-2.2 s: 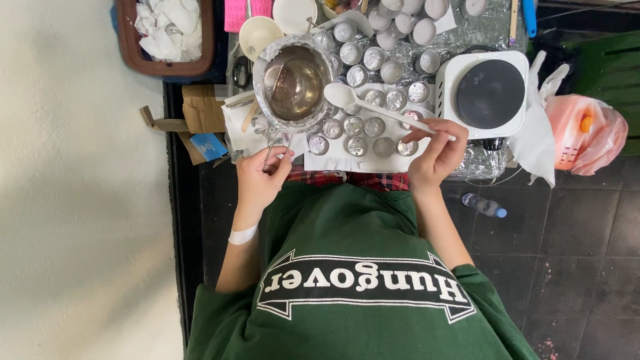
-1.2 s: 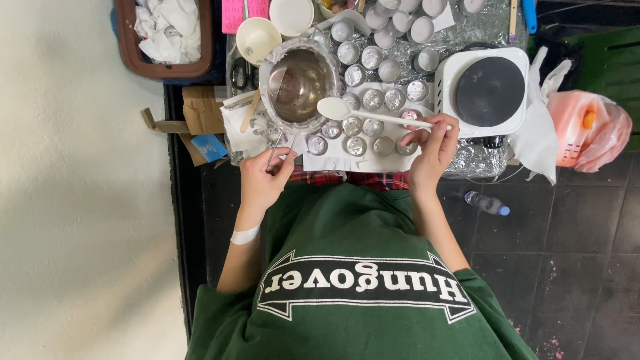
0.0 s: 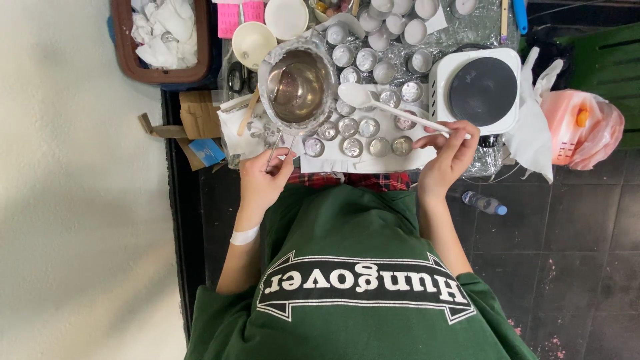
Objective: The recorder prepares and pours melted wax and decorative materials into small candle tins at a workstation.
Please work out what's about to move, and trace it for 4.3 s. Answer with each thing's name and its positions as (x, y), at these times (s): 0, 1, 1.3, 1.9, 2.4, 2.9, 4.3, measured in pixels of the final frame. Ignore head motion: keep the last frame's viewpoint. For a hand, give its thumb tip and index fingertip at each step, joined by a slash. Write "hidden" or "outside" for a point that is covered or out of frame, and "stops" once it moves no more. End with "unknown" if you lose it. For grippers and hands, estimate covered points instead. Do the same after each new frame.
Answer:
steel melting pot with wire handle: (297, 86) (313, 87) (301, 84) (285, 81) (287, 81) (287, 81) (313, 90)
long white plastic spoon: (400, 113) (389, 115) (401, 115) (390, 123) (401, 120) (382, 125) (367, 117)
right hand: (461, 132)/(452, 126) (449, 125)/(436, 121) (462, 129)/(449, 125) (432, 146)/(427, 138) (454, 134)/(445, 131) (427, 141)/(422, 139) (412, 132)/(407, 128)

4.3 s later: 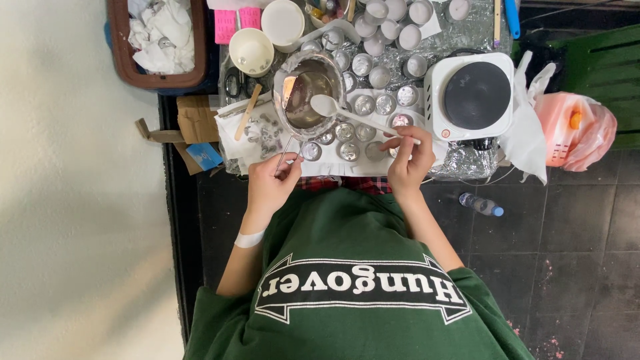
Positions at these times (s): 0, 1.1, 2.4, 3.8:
steel melting pot with wire handle: (309, 94) (284, 85) (293, 91) (275, 88)
long white plastic spoon: (363, 120) (387, 130) (349, 115) (370, 107)
left hand: (299, 162)/(298, 157) (285, 156)/(286, 152) (288, 160)/(286, 155) (277, 158)/(276, 153)
right hand: (408, 134)/(403, 131) (426, 165)/(422, 156) (394, 131)/(388, 125) (428, 127)/(420, 121)

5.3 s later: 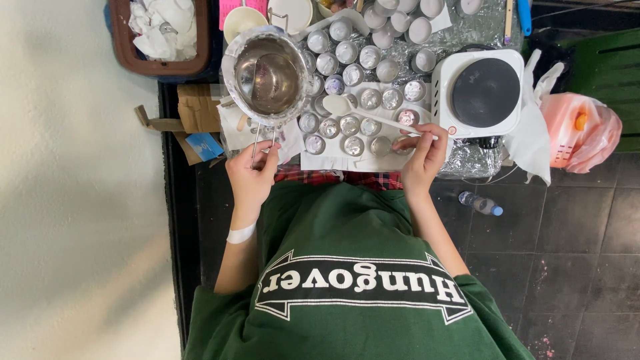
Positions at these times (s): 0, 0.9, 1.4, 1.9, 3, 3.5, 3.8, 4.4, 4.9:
steel melting pot with wire handle: (266, 75) (268, 76) (283, 81) (307, 88) (265, 75) (268, 77) (285, 82) (285, 83) (258, 75)
long white plastic spoon: (377, 118) (374, 119) (392, 105) (361, 112) (367, 123) (375, 108) (347, 104) (355, 112) (365, 123)
left hand: (276, 148)/(278, 145) (276, 150)/(277, 145) (279, 152)/(280, 148) (295, 158)/(294, 154) (274, 148)/(275, 144) (273, 150)/(273, 146) (281, 154)/(281, 150) (282, 154)/(283, 150) (269, 147)/(270, 144)
right hand: (428, 133)/(420, 129) (421, 146)/(417, 138) (453, 133)/(444, 126) (409, 122)/(403, 118) (406, 146)/(400, 143) (437, 121)/(425, 117) (392, 118)/(386, 115) (412, 114)/(402, 113) (419, 129)/(410, 126)

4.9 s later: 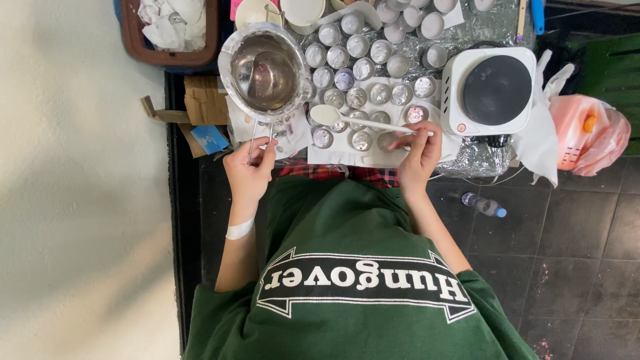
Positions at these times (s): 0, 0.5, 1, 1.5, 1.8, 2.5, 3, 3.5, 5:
steel melting pot with wire handle: (264, 72) (263, 70) (270, 75) (282, 82) (286, 84) (272, 83) (252, 74) (254, 74) (395, 90)
long white plastic spoon: (369, 123) (357, 133) (381, 111) (344, 103) (339, 105) (362, 113) (371, 121) (362, 128) (445, 139)
left hand: (273, 145)/(274, 142) (272, 145)/(273, 140) (272, 148)/(272, 143) (277, 153)/(277, 150) (280, 155)/(277, 150) (272, 154)/(274, 149) (263, 148)/(265, 145) (264, 148)/(266, 146) (362, 156)/(360, 151)
right hand: (423, 131)/(414, 128) (394, 157)/(391, 155) (440, 124)/(431, 121) (391, 118)/(385, 114) (388, 113)/(381, 110) (423, 120)/(410, 117) (426, 132)/(416, 128) (406, 155)/(400, 148) (488, 175)/(482, 167)

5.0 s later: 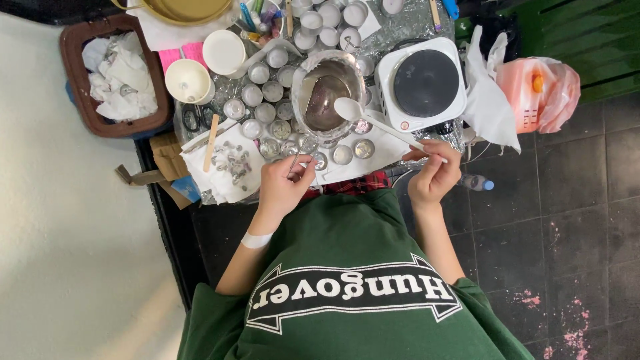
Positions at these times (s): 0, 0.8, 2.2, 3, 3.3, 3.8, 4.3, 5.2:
steel melting pot with wire handle: (328, 95) (338, 94) (304, 89) (296, 92) (296, 93) (296, 94) (296, 94) (315, 94)
long white plastic spoon: (388, 129) (391, 125) (413, 116) (417, 118) (412, 119) (400, 118) (413, 118) (364, 126)
left hand: (314, 165)/(312, 160) (322, 163)/(319, 159) (299, 157)/(297, 154) (293, 162)/(292, 157) (292, 164)/(291, 158) (291, 164)/(291, 159) (292, 164)/(292, 159) (306, 164)/(303, 161)
right hand: (436, 155)/(431, 147) (451, 136)/(437, 134) (469, 135)/(457, 130) (468, 142)/(461, 135) (457, 145)/(451, 138) (437, 156)/(434, 148) (465, 142)/(457, 136) (409, 143)/(402, 140)

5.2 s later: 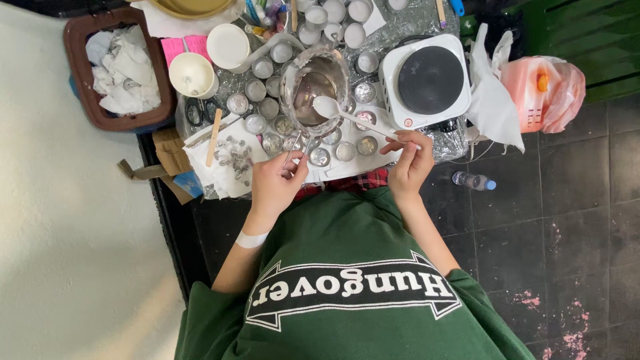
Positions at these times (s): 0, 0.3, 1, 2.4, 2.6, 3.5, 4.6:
steel melting pot with wire handle: (315, 90) (321, 91) (329, 84) (297, 90) (292, 90) (265, 97) (260, 99)
long white plastic spoon: (364, 123) (371, 122) (404, 119) (399, 117) (405, 117) (406, 108) (375, 91)
left hand: (306, 161)/(303, 158) (309, 162)/(307, 159) (318, 152)/(316, 149) (295, 160)/(294, 155) (292, 160)/(292, 157) (274, 169)/(278, 165) (271, 169)/(273, 166)
right hand: (410, 140)/(402, 136) (428, 134)/(417, 132) (459, 139)/(448, 135) (433, 149)/(429, 143) (448, 143)/(442, 136) (454, 135)/(449, 128) (417, 94)/(411, 93)

